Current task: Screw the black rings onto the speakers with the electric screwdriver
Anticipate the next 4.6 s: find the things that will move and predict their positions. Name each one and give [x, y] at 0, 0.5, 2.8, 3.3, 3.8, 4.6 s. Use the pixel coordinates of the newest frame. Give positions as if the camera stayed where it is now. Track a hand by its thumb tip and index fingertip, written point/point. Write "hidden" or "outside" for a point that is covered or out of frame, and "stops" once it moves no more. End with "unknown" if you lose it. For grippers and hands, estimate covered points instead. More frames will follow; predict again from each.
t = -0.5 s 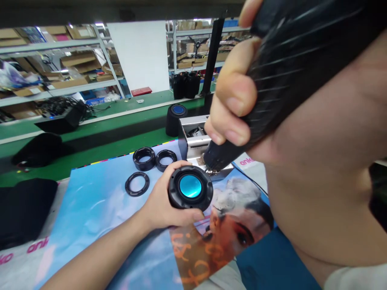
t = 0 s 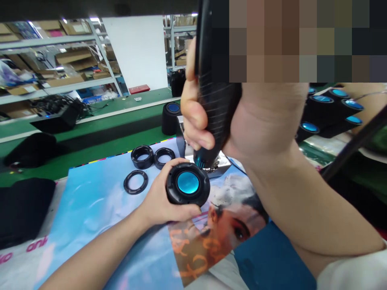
black electric screwdriver: [216, 89] hidden hidden hidden hidden [255, 100]
black speaker with blue cone: [188, 186] [186, 186] [183, 187] [180, 196] [189, 188] [188, 188]
left hand: [206, 215]/[188, 162] [201, 211]/[185, 162] [192, 233]/[187, 160] [199, 232]/[192, 160] [201, 223]/[189, 162] [196, 219]/[185, 162]

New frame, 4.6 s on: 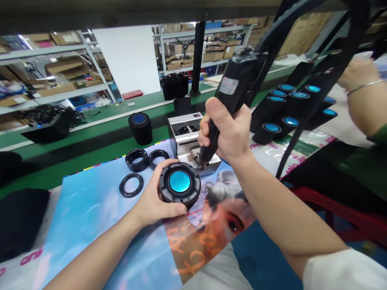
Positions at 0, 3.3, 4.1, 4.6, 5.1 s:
black electric screwdriver: [229, 101] hidden [124, 175] [131, 184] [137, 182]
black speaker with blue cone: [140, 128] [113, 131] [83, 209] [86, 212] [124, 205]
black plastic ring: [131, 185] [131, 185] [128, 195] [125, 192] [118, 186]
left hand: [188, 213]/[177, 161] [123, 135]/[93, 115] [95, 243]/[78, 183] [91, 239]/[75, 191] [133, 230]/[93, 178]

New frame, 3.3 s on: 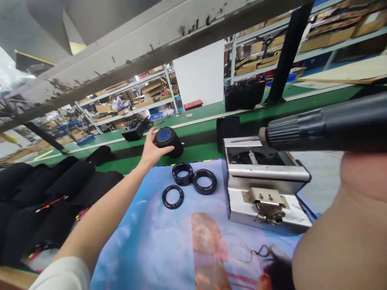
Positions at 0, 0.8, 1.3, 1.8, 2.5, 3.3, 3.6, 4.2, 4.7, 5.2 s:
black electric screwdriver: hidden [169, 183] [173, 194] [174, 208] [226, 233] [198, 237] [178, 238] [176, 222] [180, 207] [181, 219]
black speaker with blue cone: [168, 143] [127, 202] [120, 207] [137, 220] [138, 255] [136, 257] [143, 247] [135, 245] [137, 241] [128, 243]
black plastic ring: [173, 197] [169, 204] [166, 202] [161, 199] [197, 217] [172, 240] [166, 240] [161, 234] [162, 227] [165, 228]
left hand: [176, 146]/[158, 126] [137, 234]/[138, 179] [135, 229]/[135, 185] [163, 248]/[147, 181] outside/[168, 209] outside/[183, 215] [158, 286]/[179, 206] outside/[157, 200] outside/[151, 184] outside/[151, 192]

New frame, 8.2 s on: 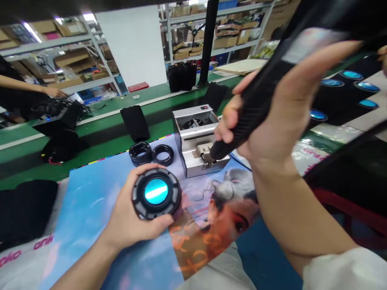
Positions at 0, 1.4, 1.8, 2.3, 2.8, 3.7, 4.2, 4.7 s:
black electric screwdriver: [278, 77] [317, 23] [265, 75] hidden hidden [246, 84] hidden hidden
black speaker with blue cone: [157, 194] [178, 185] [177, 187] [178, 186] [178, 187] [177, 184] stops
black plastic ring: [157, 193] [178, 184] [177, 186] [178, 185] [178, 186] [177, 184] stops
left hand: [175, 212]/[158, 168] [194, 211]/[176, 162] [193, 210]/[176, 162] [194, 211]/[177, 162] [198, 213]/[178, 162] [194, 210]/[177, 161] [196, 213]/[176, 159] [197, 212]/[178, 157]

